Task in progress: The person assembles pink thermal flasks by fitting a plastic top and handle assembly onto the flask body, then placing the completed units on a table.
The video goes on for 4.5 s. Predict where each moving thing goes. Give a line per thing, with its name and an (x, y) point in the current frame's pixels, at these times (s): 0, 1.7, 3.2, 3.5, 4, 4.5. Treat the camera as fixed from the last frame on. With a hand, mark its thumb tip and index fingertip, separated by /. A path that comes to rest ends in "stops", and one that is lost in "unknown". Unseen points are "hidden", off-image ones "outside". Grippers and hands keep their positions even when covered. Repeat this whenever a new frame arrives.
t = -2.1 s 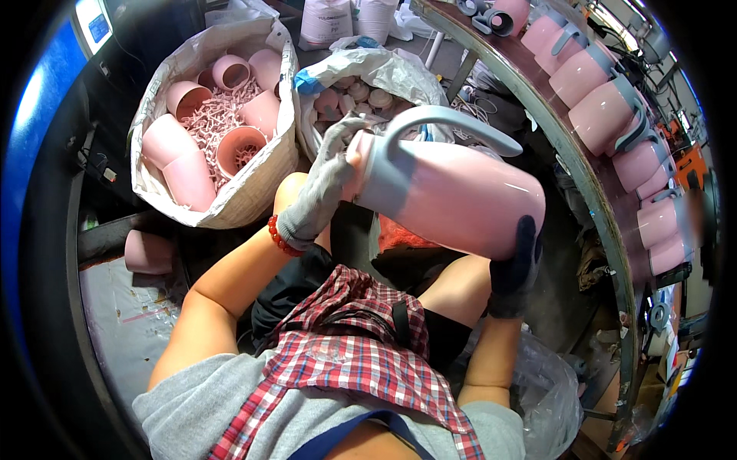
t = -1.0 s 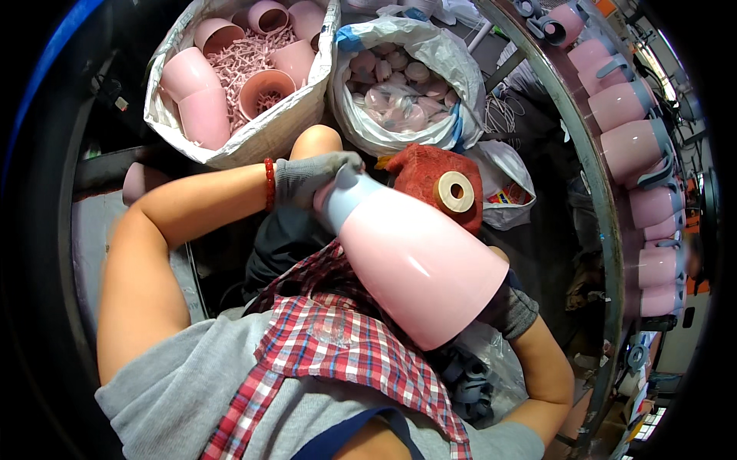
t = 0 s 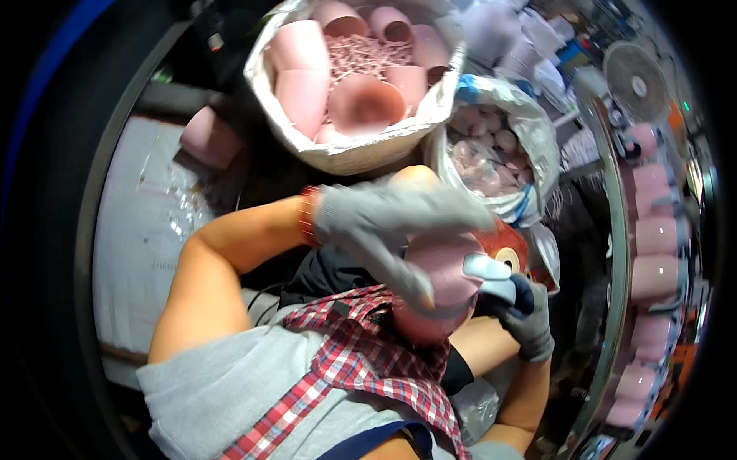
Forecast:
pink flask with grey handle and lid: (438, 287) (659, 273) stops
pink flask body: (211, 138) (497, 139) (439, 314) (424, 306) (425, 303) (444, 316)
left hand: (416, 282)/(480, 229) (411, 102)/(397, 57) (423, 201)/(438, 232) (398, 207)/(410, 216) (400, 220)/(409, 224) (427, 264)/(435, 260)
right hand: (490, 305)/(499, 282) (537, 254)/(558, 240) (448, 444)/(454, 448) (419, 459)/outside (466, 430)/(470, 435) (438, 454)/(446, 455)

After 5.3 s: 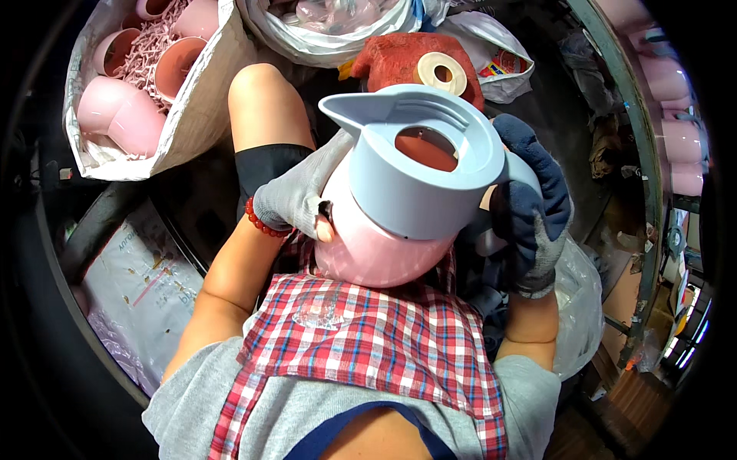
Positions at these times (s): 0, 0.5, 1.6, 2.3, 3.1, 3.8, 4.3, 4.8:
pink flask body: (378, 239) (372, 244) (368, 242) (385, 93) (424, 63) outside (473, 6) outside
grey flask top with handle: (421, 155) (411, 163) (394, 168) outside (432, 19) outside outside outside
cream tape roll: (442, 75) (442, 75) (442, 75) (428, 69) outside (440, 34) (437, 59) (437, 59)
left hand: (330, 248)/(381, 128) (326, 241)/(388, 133) (364, 213)/(385, 122) (377, 62)/outside (431, 70)/outside outside outside outside
right hand: (500, 191)/(505, 137) (495, 203)/(498, 158) (447, 195)/(455, 150) (417, 77)/(438, 44) (433, 3)/outside (465, 2)/outside (529, 31)/(515, 18) (507, 19)/(503, 14)

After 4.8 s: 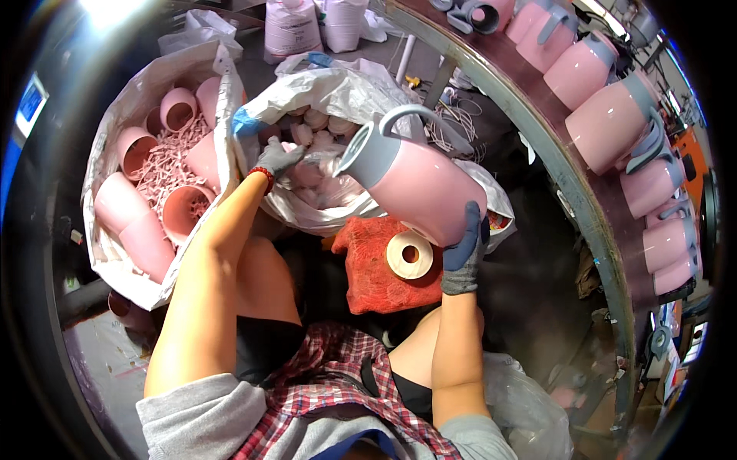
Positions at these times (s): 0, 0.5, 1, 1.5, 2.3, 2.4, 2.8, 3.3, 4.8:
pink flask body: (426, 191) (423, 241) (411, 315) (384, 281) outside (415, 448) (619, 170) (603, 139) (603, 139)
grey flask top with handle: (371, 153) (317, 224) (265, 295) (279, 310) (341, 457) (361, 435) (673, 129) (646, 115) (646, 115)
pink flask lid: (290, 151) (296, 217) (259, 256) (230, 282) (630, 125) (643, 119) (670, 108) (645, 88) (645, 88)
pink flask body: (129, 310) (129, 310) (129, 310) hidden hidden hidden hidden hidden (244, 284)
left hand: (305, 146)/(289, 142) (294, 185)/(323, 185) (254, 216)/(288, 213) (237, 323)/(228, 238) outside outside (76, 234)/(69, 228) (127, 295)/(118, 296) (249, 448)/(196, 418)
right hand: (471, 211)/(471, 199) (457, 282)/(482, 259) (406, 403)/(421, 394) (454, 318)/(450, 280) (348, 396)/(322, 373) (423, 353)/(400, 332) (672, 150)/(667, 141) (608, 157)/(619, 186) (256, 430)/(252, 414)

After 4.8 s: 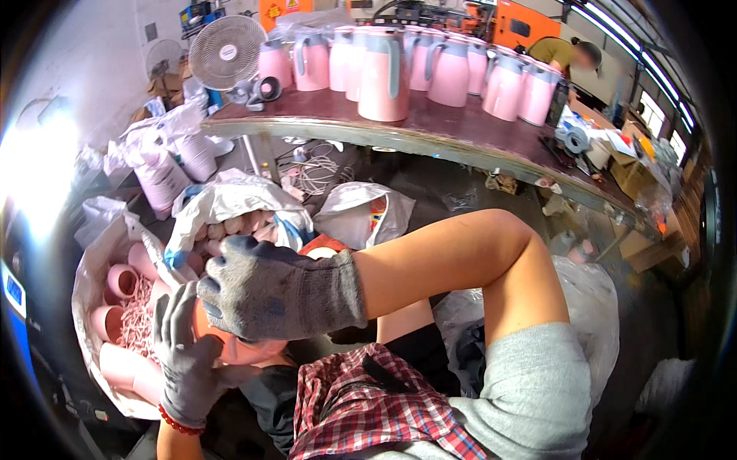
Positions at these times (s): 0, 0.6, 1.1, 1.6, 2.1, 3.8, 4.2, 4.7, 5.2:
pink flask body: (240, 339) (252, 373) (260, 390) (317, 359) (306, 371) (298, 373) (303, 386) (308, 388) (284, 379)
grey flask top with handle: hidden hidden hidden hidden hidden (305, 311) (291, 329) (293, 335) (269, 334)
left hand: (256, 366)/(212, 346) (277, 408)/(237, 384) (232, 366)/(239, 375) (261, 317)/(281, 313) (230, 329)/(263, 324) (285, 404)/(277, 324) (304, 405)/(273, 325) (299, 404)/(287, 333) (274, 361)/(256, 304)
right hand: (239, 317)/(229, 298) (296, 306)/(285, 293) (175, 251)/(153, 225) (522, 276)/(519, 275) (498, 327)/(505, 323) (338, 348)/(299, 268) (326, 357)/(283, 285) (331, 364)/(284, 293) (300, 305)/(276, 277)

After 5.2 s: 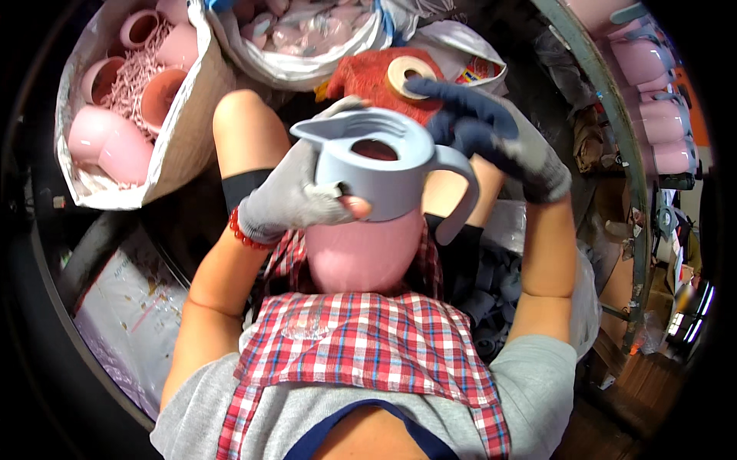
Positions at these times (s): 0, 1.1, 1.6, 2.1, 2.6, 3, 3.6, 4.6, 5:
cream tape roll: (410, 76) outside (455, 44) (416, 83) stops
pink flask body: (363, 247) (389, 90) (352, 76) (406, 31) (458, 43) (452, 42) (460, 65) (453, 49) (397, 194)
grey flask top with handle: (374, 161) (386, 46) (322, 13) outside outside outside (337, 34) outside (401, 284)
pink flask lid: hidden hidden hidden hidden hidden outside (302, 37) outside hidden
left hand: (374, 220)/(368, 100) (409, 81)/(382, 0) (346, 55)/(308, 14) (354, 6)/outside (264, 52)/(246, 29) (292, 5)/outside (308, 2)/(340, 17) outside (423, 330)/(533, 290)
right hand: (452, 159)/(420, 87) (386, 29)/outside (441, 48)/(462, 34) (464, 33)/(437, 25) (508, 56)/(501, 46) (489, 62)/(497, 49) (533, 101)/(533, 80) (525, 122)/(544, 91) (374, 157)/(361, 141)

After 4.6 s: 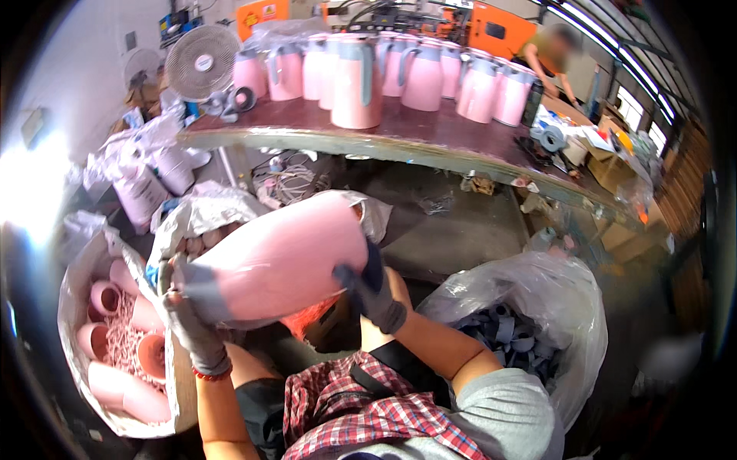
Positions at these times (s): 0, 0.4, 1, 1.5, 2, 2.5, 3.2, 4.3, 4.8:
pink flask body: (290, 259) (334, 352) (256, 332) (241, 159) (324, 76) (296, 95) stops
grey flask top with handle: (205, 290) (347, 393) (205, 294) (210, 99) (323, 37) (291, 54) stops
pink flask lid: (173, 282) (167, 287) (157, 295) (209, 79) (235, 63) (267, 47) hidden hidden hidden
pink flask body: outside outside outside outside outside outside (117, 383) (232, 243) (211, 413)
left hand: (163, 298)/(167, 265) (325, 398)/(324, 356) (211, 293)/(186, 259) (106, 358)/(74, 326) outside outside (97, 408)/(94, 388) (239, 429)/(205, 401) (208, 429)/(190, 425)
right hand: (336, 273)/(342, 238) (310, 340)/(301, 335) (250, 294)/(252, 288) (269, 115)/(261, 113) (334, 56)/(347, 37) (258, 192)/(236, 158) (176, 369)/(185, 327) (248, 265)/(246, 274) (341, 93)/(330, 99)

